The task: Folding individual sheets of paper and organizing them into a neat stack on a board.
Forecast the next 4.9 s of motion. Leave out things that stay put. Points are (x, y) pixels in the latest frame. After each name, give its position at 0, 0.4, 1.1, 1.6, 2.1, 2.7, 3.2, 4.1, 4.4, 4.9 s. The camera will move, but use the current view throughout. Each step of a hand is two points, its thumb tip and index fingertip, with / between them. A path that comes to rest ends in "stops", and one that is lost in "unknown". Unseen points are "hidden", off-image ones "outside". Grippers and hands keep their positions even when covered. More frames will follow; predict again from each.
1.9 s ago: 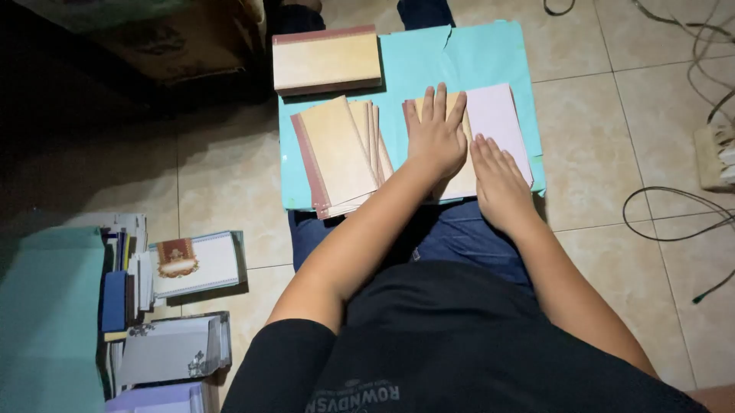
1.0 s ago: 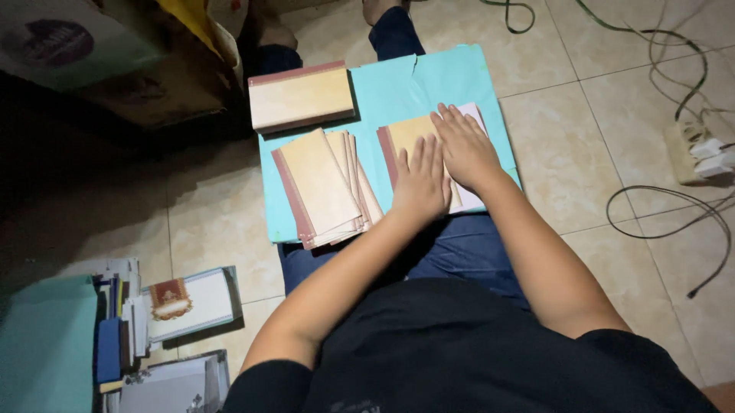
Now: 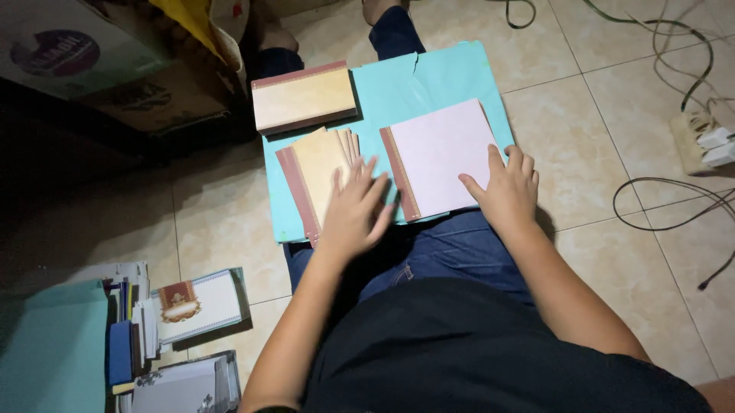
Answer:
cream and maroon paper sheet: (442, 159) (445, 158) (424, 152) (424, 158) (414, 166) (428, 165) (423, 169) (427, 166) stops
left hand: (392, 206)/(389, 175) (454, 183)/(448, 152) (430, 154)/(430, 135) (425, 156)/(425, 165) (439, 153)/(436, 122) (438, 148)/(428, 115) (432, 147)/(426, 117) (433, 147)/(427, 113) (431, 141)/(429, 110) (430, 142)/(416, 111)
right hand: (462, 178)/(493, 150) (470, 177)/(498, 140) (447, 179)/(442, 152) (446, 178)/(448, 144) (452, 176)/(441, 156) (466, 178)/(443, 155) (454, 158)/(434, 134) (465, 181)/(442, 156) (464, 174)/(440, 151) (453, 153)/(438, 127)

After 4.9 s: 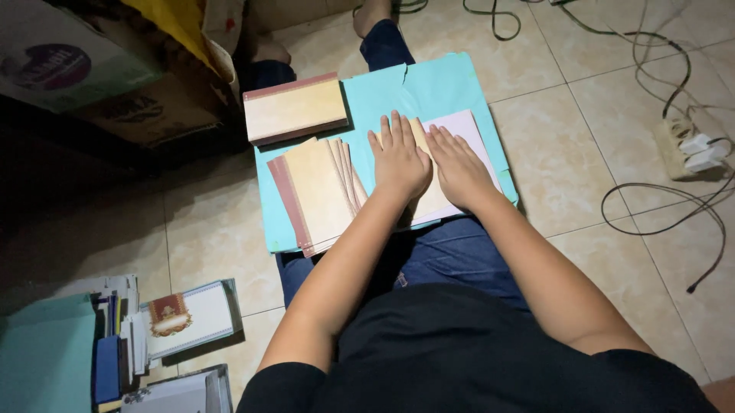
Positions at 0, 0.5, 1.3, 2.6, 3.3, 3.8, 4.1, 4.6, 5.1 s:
right hand: (441, 161)/(427, 137) (442, 167)/(425, 142) (453, 184)/(437, 158) (450, 182)/(431, 154) (452, 185)/(433, 159) (443, 163)/(427, 138) (453, 186)/(435, 162) (447, 175)/(423, 149) (451, 181)/(427, 158)

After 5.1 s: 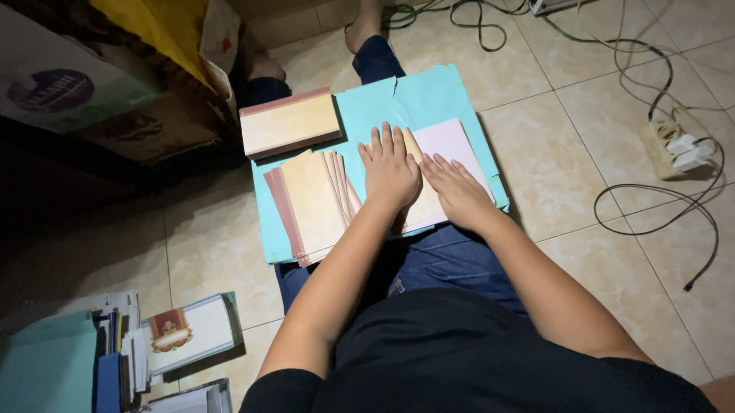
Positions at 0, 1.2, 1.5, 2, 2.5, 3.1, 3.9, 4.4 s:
right hand: (442, 187)/(418, 166) (438, 176)/(420, 154) (433, 169)/(417, 147) (429, 161)/(412, 140) (433, 170)/(417, 148) (432, 166)/(414, 145) (440, 183)/(416, 160) (433, 168)/(413, 146)

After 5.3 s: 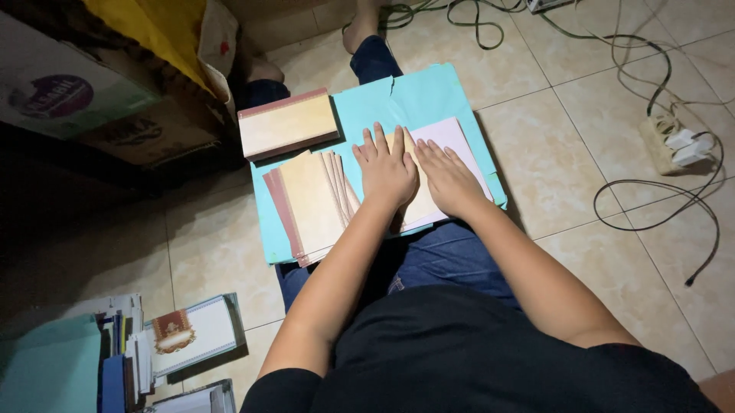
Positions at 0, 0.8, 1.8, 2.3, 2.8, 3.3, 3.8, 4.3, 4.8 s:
cream and maroon paper sheet: (402, 180) (403, 180) (402, 183) (402, 184) (400, 184) (315, 198) (311, 204) stops
left hand: (408, 156)/(397, 129) (409, 155)/(403, 129) (441, 229)/(419, 181) (439, 222)/(419, 180) (422, 220)/(430, 184) (350, 235)/(347, 202) (424, 181)/(418, 158) (427, 181)/(421, 155) (428, 184)/(427, 158)
right hand: (431, 173)/(413, 149) (431, 170)/(414, 147) (416, 151)/(402, 133) (415, 153)/(402, 135) (428, 166)/(413, 154) (427, 166)/(420, 155) (462, 193)/(474, 165) (549, 244)/(553, 203) (677, 370)/(669, 308)

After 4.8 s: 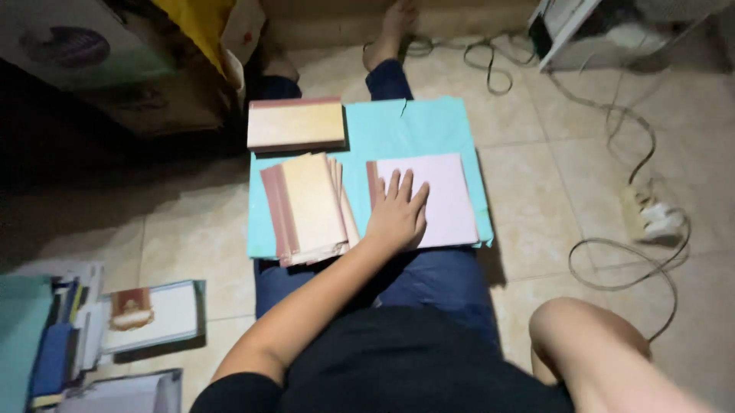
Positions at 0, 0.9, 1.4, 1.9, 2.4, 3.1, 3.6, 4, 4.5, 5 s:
cream and maroon paper sheet: (423, 202) (423, 202) (423, 202) (424, 197) (417, 198) (403, 207) stops
left hand: (423, 209)/(426, 184) (424, 210)/(426, 185) (427, 210)/(427, 184) (422, 189)/(423, 187) (418, 191)/(421, 184) (418, 192)/(421, 166) (412, 190)/(409, 161) stops
right hand: outside/(640, 367) (455, 211)/(490, 195) (448, 211)/(471, 201) (434, 214)/(431, 201) (447, 211)/(458, 186) (433, 218)/(417, 193) (434, 219)/(417, 191) (427, 188)/(416, 163) (426, 187)/(413, 161) (431, 206)/(414, 180)

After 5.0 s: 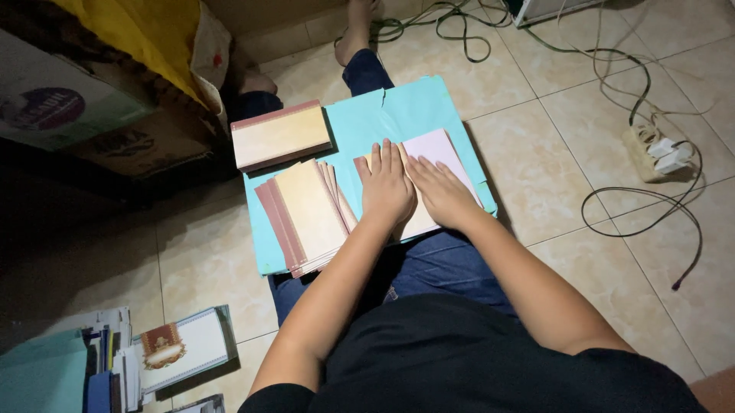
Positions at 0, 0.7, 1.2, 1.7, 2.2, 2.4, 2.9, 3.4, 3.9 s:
left hand: (403, 175)/(394, 148) (403, 176)/(399, 147) (406, 174)/(398, 147) (409, 172)/(404, 145) (404, 170)/(397, 146) (407, 172)/(403, 145) (405, 173)/(400, 145) (401, 168)/(392, 145) (434, 248)/(419, 194)
right hand: (425, 188)/(403, 166) (420, 179)/(406, 156) (427, 192)/(406, 170) (430, 197)/(414, 174) (424, 190)/(409, 167) (423, 186)/(409, 163) (430, 199)/(409, 178) (431, 207)/(415, 183) (414, 170)/(401, 150)

